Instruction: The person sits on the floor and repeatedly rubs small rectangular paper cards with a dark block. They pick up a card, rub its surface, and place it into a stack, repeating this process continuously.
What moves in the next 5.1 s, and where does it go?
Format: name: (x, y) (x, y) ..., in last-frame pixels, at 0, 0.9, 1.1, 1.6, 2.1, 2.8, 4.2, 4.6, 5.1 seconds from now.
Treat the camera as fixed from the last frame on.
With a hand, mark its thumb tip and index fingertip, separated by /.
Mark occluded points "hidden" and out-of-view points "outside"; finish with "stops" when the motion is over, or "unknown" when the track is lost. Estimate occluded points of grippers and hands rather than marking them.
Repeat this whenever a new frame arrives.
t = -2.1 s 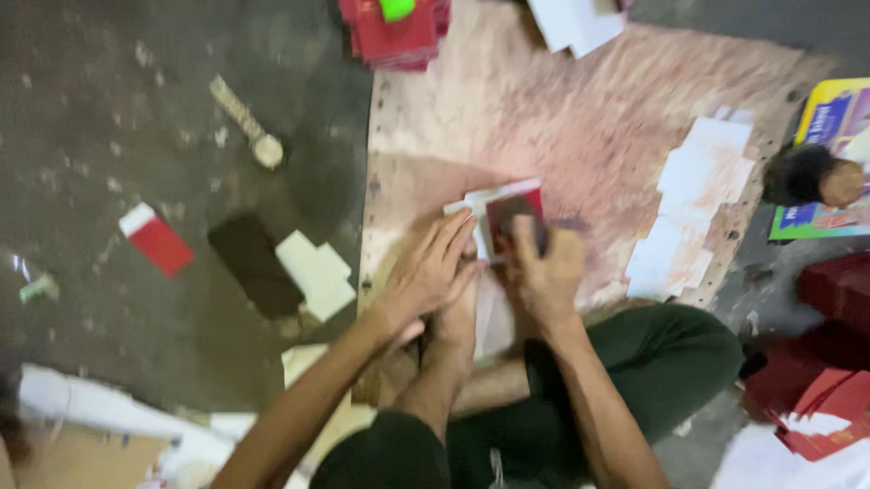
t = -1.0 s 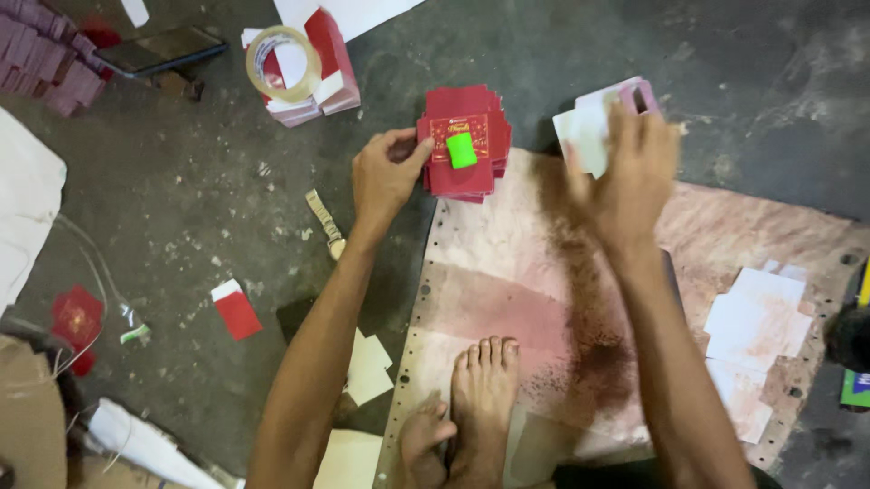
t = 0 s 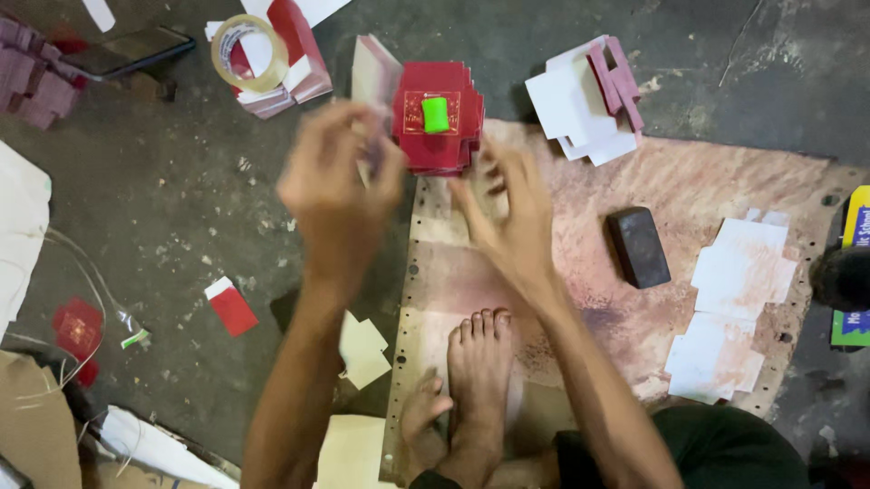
red and white paper card: (374, 92) (510, 350) (517, 336) (517, 318) (537, 305) (514, 308) (536, 305) (534, 312) (541, 298)
left hand: (397, 153)/(385, 142) (471, 340)/(492, 322) (479, 352)/(504, 325) (477, 341)/(499, 321) (504, 327)/(524, 294) (503, 315)/(506, 307) (541, 359)/(570, 313) (534, 355)/(562, 320) (550, 404)/(587, 338)
right hand: (460, 191)/(482, 151) (547, 366)/(521, 300) (555, 352)/(534, 287) (545, 361)/(542, 288) (572, 314)/(583, 310) (509, 332)/(517, 307) (585, 316)/(591, 296) (618, 265)/(630, 250) (576, 240)/(582, 233)

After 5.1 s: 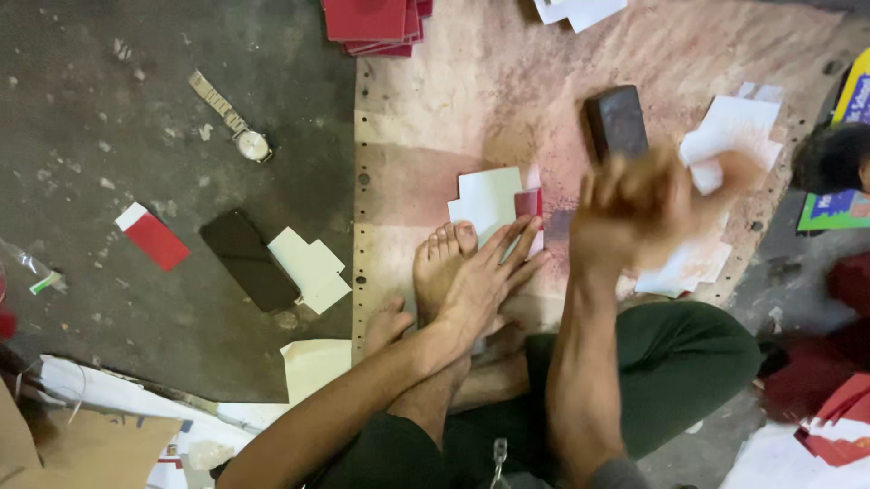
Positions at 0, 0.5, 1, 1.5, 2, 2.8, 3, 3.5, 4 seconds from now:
dark rubbing block: (617, 126) (617, 126) (617, 126) (611, 114) (540, 198) (508, 220) (601, 124) (635, 138) (635, 138)
red and white paper card: (495, 212) (500, 196) (504, 231) (508, 206) (483, 213) (496, 229) (503, 207) (478, 246) (526, 222)
left hand: (509, 320)/(545, 250) (503, 264)/(487, 209) (512, 270)/(533, 195) (516, 268)/(539, 189) (497, 270)/(490, 199) (487, 241)/(464, 186) (484, 243)/(474, 201) (455, 255)/(453, 242) (502, 230)/(499, 205)
right hand: (533, 142)/(539, 131) (518, 220)/(525, 212) (548, 263)/(578, 215) (575, 127)/(629, 84) (544, 191)/(577, 169) (496, 210)/(513, 183) (554, 153)/(582, 116) (497, 276)/(496, 242) (549, 240)/(554, 215)

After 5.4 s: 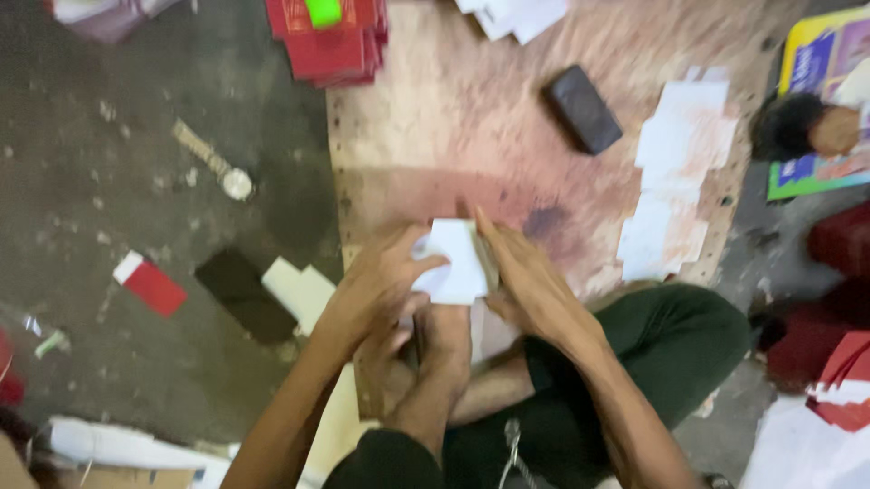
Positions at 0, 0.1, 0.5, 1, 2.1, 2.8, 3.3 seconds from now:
red and white paper card: (451, 261) (455, 270) (495, 226) (463, 232) (475, 235) (481, 238) (476, 214)
left hand: (423, 297)/(448, 258) (426, 299)/(449, 262) (471, 250)/(487, 218) (467, 253)/(456, 227) (495, 228)/(467, 201) (498, 227)/(463, 199) (488, 218)/(457, 186)
right hand: (487, 302)/(479, 211) (489, 304)/(513, 224) (534, 226)/(548, 218) (484, 248)/(486, 243) (521, 253)/(505, 210) (602, 135)/(603, 128) (741, 215)/(686, 203)

